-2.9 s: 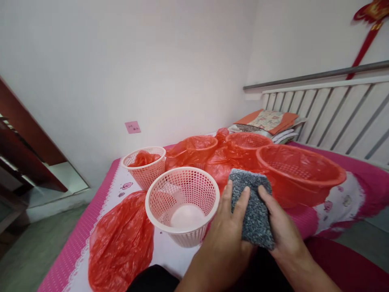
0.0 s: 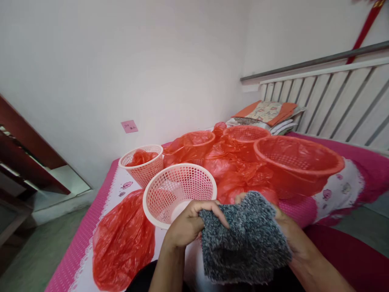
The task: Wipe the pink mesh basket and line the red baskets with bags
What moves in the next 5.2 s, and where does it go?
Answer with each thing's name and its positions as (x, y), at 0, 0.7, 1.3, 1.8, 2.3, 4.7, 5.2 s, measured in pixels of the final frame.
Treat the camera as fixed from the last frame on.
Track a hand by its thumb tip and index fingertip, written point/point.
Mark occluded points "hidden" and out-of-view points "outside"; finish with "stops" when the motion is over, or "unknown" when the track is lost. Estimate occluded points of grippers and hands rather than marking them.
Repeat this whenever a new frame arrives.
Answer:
empty pink mesh basket: (179, 197) (179, 197) (179, 197) (179, 197) (179, 197) (210, 222) (204, 224)
grey speckled cleaning cloth: (245, 238) (235, 226) (234, 234) (250, 241) (258, 211) hidden (198, 185)
left hand: (222, 223)/(229, 224) (222, 207)/(224, 203) (223, 220)/(237, 201) (237, 237)/(240, 240) (140, 185)/(138, 183) (188, 185)/(193, 177) (188, 189)/(190, 175)

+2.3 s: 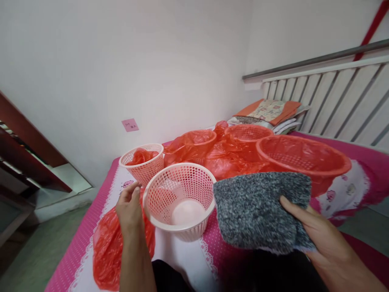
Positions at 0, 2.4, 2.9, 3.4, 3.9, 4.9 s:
empty pink mesh basket: (181, 201) (212, 224) (205, 226) (206, 223) (201, 225) (198, 233)
grey speckled cleaning cloth: (261, 213) hidden (199, 185) (199, 183) (197, 180) (205, 182)
left hand: (139, 185)/(138, 183) (189, 185)/(193, 177) (188, 190)/(190, 175) (191, 189)/(194, 174) (185, 192)/(187, 179) (180, 193)/(183, 184)

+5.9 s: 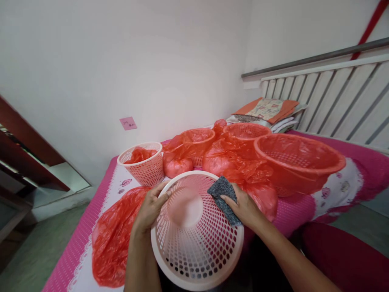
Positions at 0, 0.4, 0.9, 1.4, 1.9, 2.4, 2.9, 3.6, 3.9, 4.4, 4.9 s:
empty pink mesh basket: (198, 229) (194, 228) (191, 227) (195, 221) (196, 223) (194, 219) (191, 207) (197, 203) stops
grey speckled cleaning cloth: (224, 198) (225, 202) (222, 201) (209, 183) (199, 181) (210, 187) (224, 204) (231, 202) (231, 211) (234, 214) (247, 216)
left hand: (175, 190)/(177, 182) (169, 190)/(171, 181) (167, 191)/(167, 182) (176, 195)/(175, 180) (174, 191)/(180, 182) (172, 188)/(176, 181) (167, 184)/(167, 180) (172, 184)/(171, 172) (171, 184)/(170, 173) (173, 185)/(172, 173) (177, 183)/(176, 174)
right hand: (223, 194)/(224, 190) (222, 197)/(224, 194) (221, 194)/(221, 192) (209, 183)/(206, 179) (199, 184)/(192, 173) (207, 182)/(205, 180) (221, 189)/(221, 186) (226, 189)/(226, 184) (230, 195)/(225, 191) (239, 206)/(241, 205) (243, 196)/(238, 189)

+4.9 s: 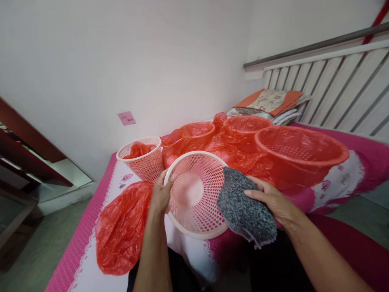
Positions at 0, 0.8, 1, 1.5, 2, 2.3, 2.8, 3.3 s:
empty pink mesh basket: (197, 195) (209, 206) (209, 204) (185, 184) stops
grey speckled cleaning cloth: (245, 208) (237, 209) (231, 211) (250, 210) (261, 242) (259, 226) (263, 206) (255, 207)
left hand: (175, 177)/(175, 168) (188, 181)/(191, 165) (186, 185)/(198, 179) (168, 176)/(169, 169) (249, 222)/(244, 186) (229, 193)/(225, 188) (231, 175)/(230, 174) (241, 172)/(236, 173)
right hand: (241, 189)/(236, 182) (234, 191)/(229, 181) (230, 195)/(227, 185) (252, 182)/(240, 174) (257, 218)/(243, 205) (264, 207)/(250, 193) (280, 186)/(261, 172) (251, 180)/(242, 172)

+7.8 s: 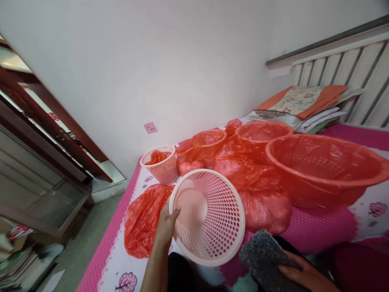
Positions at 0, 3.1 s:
left hand: (180, 204)/(179, 192) (183, 198)/(186, 187)

